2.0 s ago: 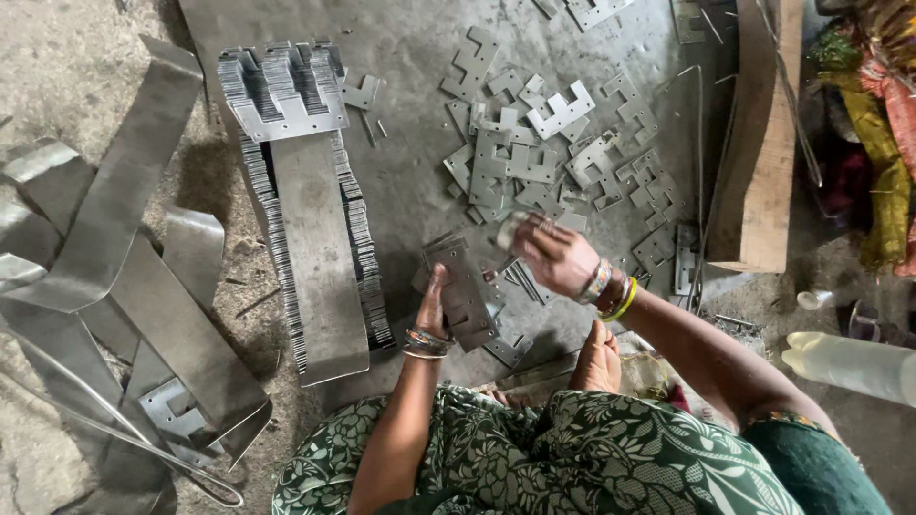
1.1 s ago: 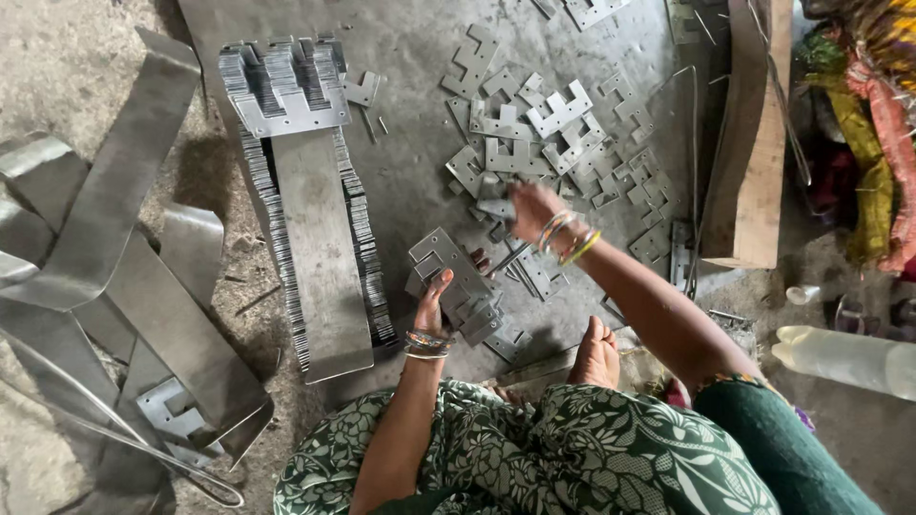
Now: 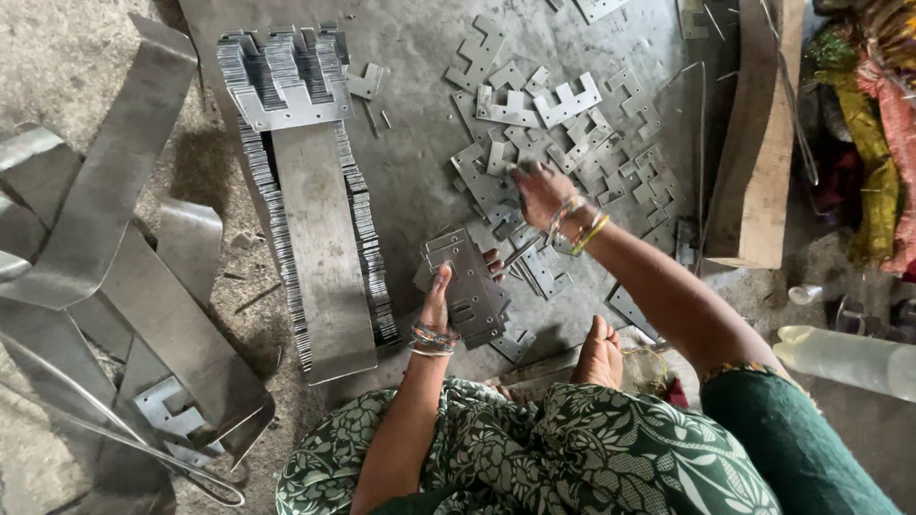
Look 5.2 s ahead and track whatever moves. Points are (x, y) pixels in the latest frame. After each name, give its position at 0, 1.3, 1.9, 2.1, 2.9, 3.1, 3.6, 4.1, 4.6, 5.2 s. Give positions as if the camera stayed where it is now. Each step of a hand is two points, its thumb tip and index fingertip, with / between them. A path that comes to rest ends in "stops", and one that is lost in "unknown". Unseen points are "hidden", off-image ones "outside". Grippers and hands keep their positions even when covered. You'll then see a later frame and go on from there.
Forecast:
thick stack of notched steel hinge plates: (465, 289) (470, 278) (378, 220) (349, 234) (316, 261) (327, 246) (333, 253) (319, 227) hidden hidden
left hand: (441, 266)/(478, 249) (449, 250)/(481, 255) (384, 245)/(375, 222) (355, 265)/(339, 227) (195, 237)/(256, 190) (186, 241)/(262, 209) (240, 256)/(273, 210) (299, 255)/(255, 230) (364, 274)/(308, 250) (493, 312)/(497, 305)
right hand: (532, 194)/(505, 162) (532, 211)/(535, 187) (481, 230)/(473, 203) (416, 264)/(416, 196) (353, 275)/(333, 202) (361, 262)/(340, 194) (364, 270)/(355, 197) (351, 246)/(328, 191) (438, 142)/(445, 78) (526, 261)/(538, 236)

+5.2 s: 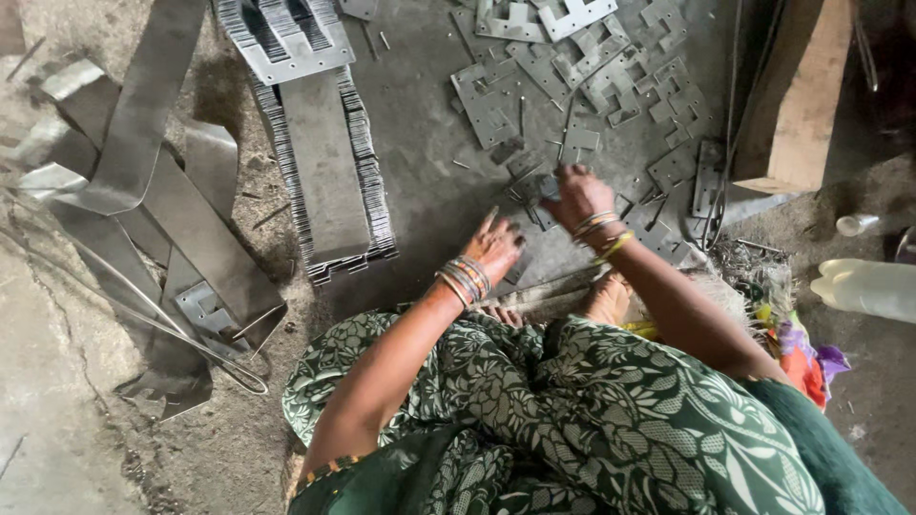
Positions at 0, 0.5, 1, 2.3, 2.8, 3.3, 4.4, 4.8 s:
stack of notched steel hinge plates: (507, 255) (465, 216) (455, 229) (478, 231) (489, 244) (488, 239) (486, 231) (494, 218)
left hand: (512, 251)/(517, 245) (456, 199)/(472, 201) (466, 217)/(458, 213) (470, 214)/(486, 211) (485, 220)/(494, 220) (480, 215)/(494, 217) (449, 206)/(498, 208) (455, 199)/(489, 197)
right hand: (546, 198)/(559, 173) (524, 211)/(538, 175) (641, 172)/(704, 156) (583, 202)/(576, 174) (583, 132)/(548, 109) (596, 144)/(580, 142) (584, 147)/(574, 113) (633, 182)/(617, 145)

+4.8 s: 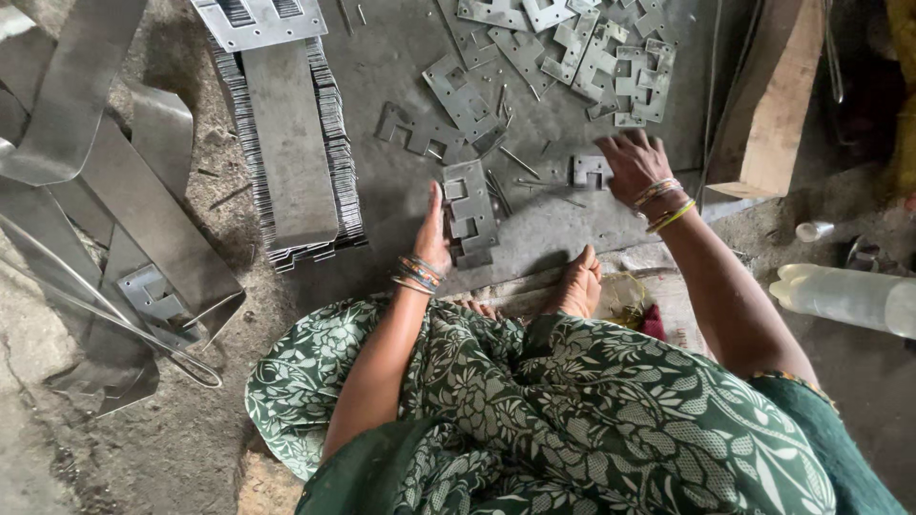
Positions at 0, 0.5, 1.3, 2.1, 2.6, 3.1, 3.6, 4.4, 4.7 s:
stack of notched steel hinge plates: (469, 209) (463, 218) (436, 214) (441, 224) (451, 231) stops
left hand: (430, 187)/(465, 187) (447, 189)/(473, 195) (413, 198)/(428, 193) (403, 183)/(446, 181) (434, 189)/(458, 188) (435, 190)/(458, 189) (415, 186)/(462, 199) (414, 188)/(450, 192) (415, 194)/(442, 194)
right hand: (608, 179)/(594, 141) (607, 191)/(609, 158) (465, 155)/(448, 121) (536, 178)/(532, 143) (553, 147)/(588, 114) (574, 133)/(583, 124) (514, 142)/(503, 104) (527, 221)/(538, 187) (563, 221)/(595, 153)

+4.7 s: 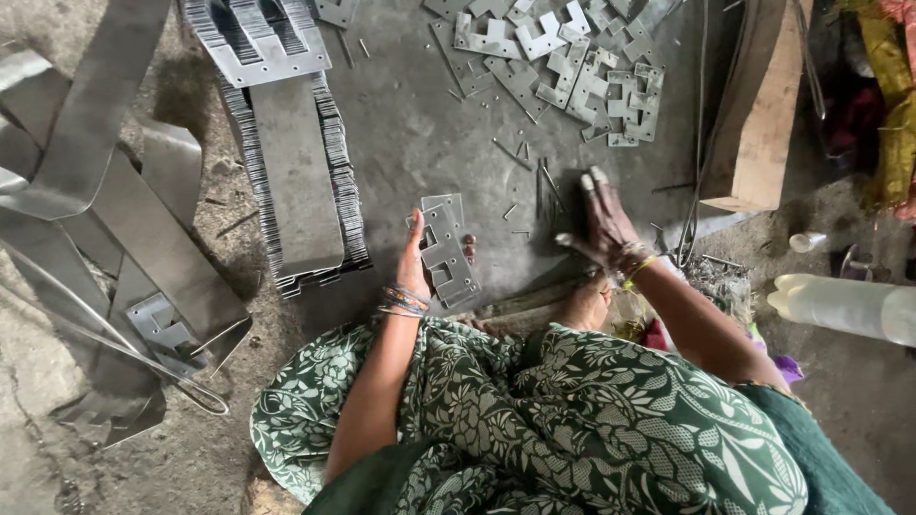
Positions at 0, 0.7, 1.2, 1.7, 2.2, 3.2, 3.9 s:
left hand: (415, 216)/(441, 215) (402, 227)/(447, 236) (411, 226)/(452, 236) (420, 222)/(452, 224) (417, 220)/(447, 220) (428, 215)/(454, 213) (426, 214)/(432, 204)
right hand: (559, 238)/(588, 172) (543, 186)/(541, 159) (618, 122)/(634, 74) (548, 179)/(552, 154) (550, 171)/(533, 127) (529, 184)/(526, 169) (552, 169)/(538, 150)

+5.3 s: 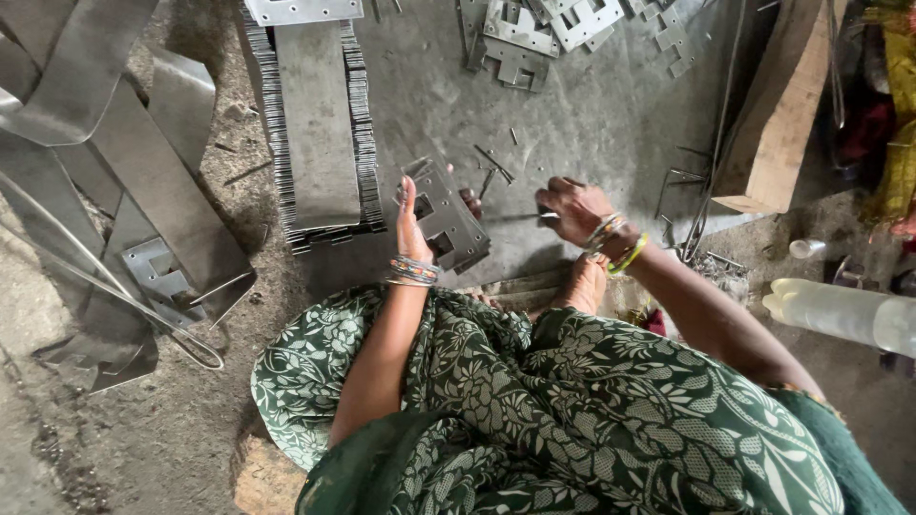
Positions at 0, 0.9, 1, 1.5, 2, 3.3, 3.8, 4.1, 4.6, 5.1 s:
stack of notched steel hinge plates: (445, 216) (461, 219) (460, 222) (483, 186) (480, 203) (417, 100) (294, 22) (301, 43) stops
long bent wire hook: (726, 107) (726, 107) (726, 107) (726, 107) (726, 107) (727, 100) (716, 36) outside outside (723, 3)
left hand: (400, 177)/(447, 165) (453, 185)/(471, 178) (452, 186)/(460, 183) (481, 210)/(479, 198) (462, 176)/(454, 180) (424, 129)/(383, 106) (286, 64)/outside (392, 138)/(357, 69) (489, 237)/(488, 199) (480, 234)/(478, 209)
right hand: (539, 221)/(540, 208) (630, 159)/(648, 147) (570, 188)/(570, 177) (523, 213)/(538, 146) (499, 220)/(502, 188) (682, 197)/(693, 197) (655, 159)/(698, 144) (708, 74)/(740, 59) (645, 123)/(664, 103) (650, 113)/(680, 88)

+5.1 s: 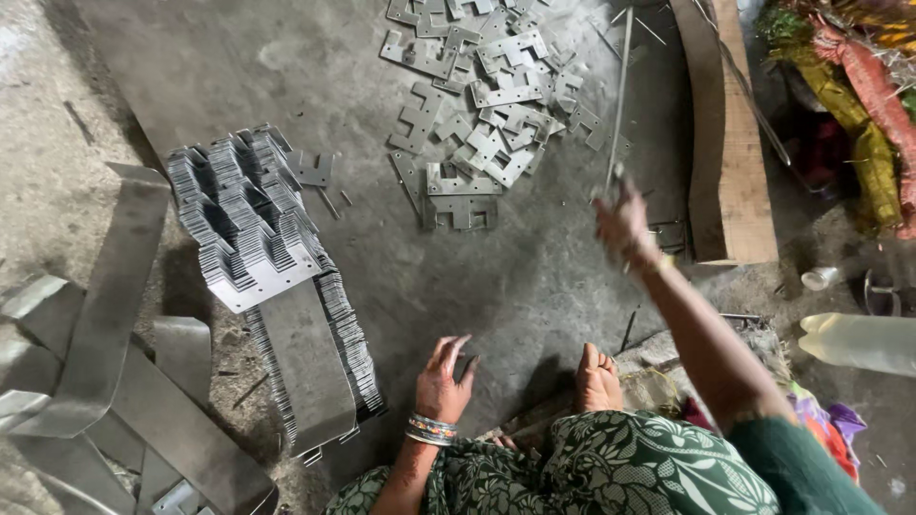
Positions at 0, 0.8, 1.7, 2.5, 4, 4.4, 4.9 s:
long bent wire hook: (621, 100) (545, 11) (506, 53) (519, 185) (588, 173) (452, 91) (575, 177)
left hand: (477, 358)/(468, 335) (477, 356)/(468, 341) (482, 349)/(472, 334) (491, 346)/(482, 332) (489, 338)/(480, 324) (485, 345)/(476, 329) (490, 346)/(481, 331)
right hand: (599, 195)/(618, 164) (533, 58)/(537, 43) (548, 144)/(563, 120) (575, 241)/(581, 209) (673, 221)/(685, 212) (536, 150)/(537, 118) (622, 249)/(634, 237)

